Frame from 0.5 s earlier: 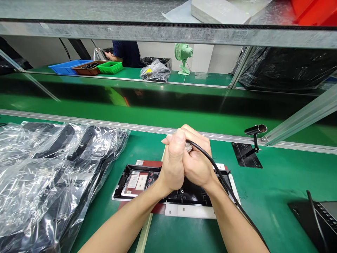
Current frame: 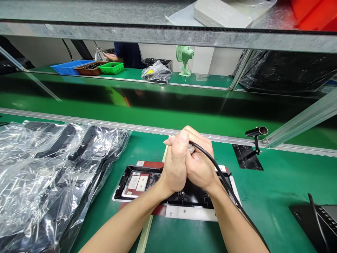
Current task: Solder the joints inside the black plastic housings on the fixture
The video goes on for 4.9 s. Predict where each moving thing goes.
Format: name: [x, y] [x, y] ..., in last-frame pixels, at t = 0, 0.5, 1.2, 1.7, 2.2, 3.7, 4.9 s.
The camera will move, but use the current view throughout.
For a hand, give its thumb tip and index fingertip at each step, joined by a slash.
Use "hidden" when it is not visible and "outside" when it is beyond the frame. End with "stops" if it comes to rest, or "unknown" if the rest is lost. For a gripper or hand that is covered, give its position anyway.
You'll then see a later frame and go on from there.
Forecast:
left hand: [180, 132]/[189, 153] [185, 131]/[196, 151] [189, 130]/[187, 152] [183, 130]/[194, 151] [181, 131]/[187, 153] [185, 134]/[189, 156] [184, 134]/[190, 156]
right hand: [172, 141]/[172, 152] [172, 140]/[165, 145] [173, 141]/[165, 146] [175, 138]/[166, 143] [174, 139]/[168, 147] [181, 139]/[176, 152] [179, 141]/[173, 152]

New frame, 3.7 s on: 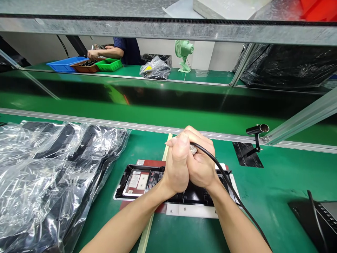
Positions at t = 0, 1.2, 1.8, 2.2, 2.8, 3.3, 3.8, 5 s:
right hand: [180, 139]/[175, 153] [179, 141]/[173, 153] [177, 141]/[172, 150] [177, 141]/[172, 152] [174, 142]/[171, 152] [176, 142]/[172, 151] stops

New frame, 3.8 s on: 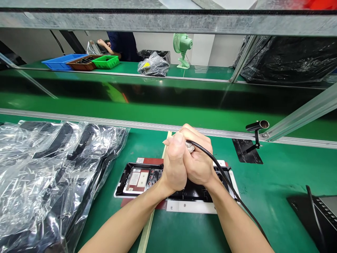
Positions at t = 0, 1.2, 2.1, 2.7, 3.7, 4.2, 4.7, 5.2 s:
yellow-handled soldering iron with black cord: [190, 148] [190, 149] [190, 150] [191, 150] [194, 152] [176, 157] [176, 167] [172, 169]
left hand: [183, 134]/[183, 156] [181, 135]/[188, 154] [180, 136]/[187, 156] [183, 135]/[186, 154] [185, 139]/[199, 156] [163, 171]/[196, 163] [169, 169]/[166, 169] [175, 185]/[169, 178]
right hand: [174, 139]/[171, 150] [176, 138]/[172, 151] [174, 140]/[172, 152] [175, 141]/[174, 154] [175, 143]/[167, 151] [175, 140]/[162, 148] [189, 138]/[186, 158] [186, 136]/[185, 159]

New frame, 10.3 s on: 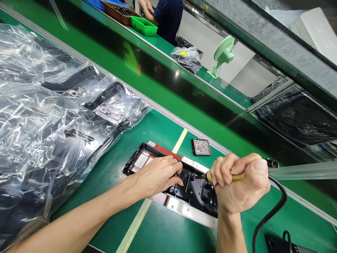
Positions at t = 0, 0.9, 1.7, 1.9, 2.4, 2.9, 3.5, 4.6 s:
yellow-handled soldering iron with black cord: [216, 176] [217, 176] [217, 176] [217, 176] [217, 176] [217, 176] [217, 177] [223, 180]
right hand: [256, 158]/[239, 174] [256, 157]/[241, 173] [252, 157]/[241, 174] [253, 156]/[241, 174] [252, 155]/[237, 173] [252, 155]/[238, 174] [250, 155]/[238, 176] [245, 160]/[241, 180]

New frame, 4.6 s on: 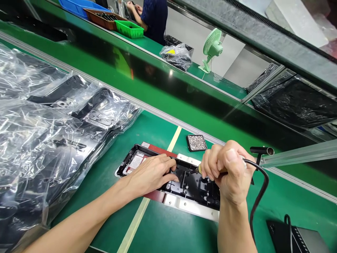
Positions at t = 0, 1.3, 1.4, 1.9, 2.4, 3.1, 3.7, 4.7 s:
yellow-handled soldering iron with black cord: [207, 169] [246, 175] [245, 175] [243, 178] [231, 179] [208, 182] [213, 183] [212, 182]
right hand: [225, 148]/[225, 168] [297, 156]/[286, 176] [294, 159]/[285, 175] [297, 157]/[282, 177] unknown

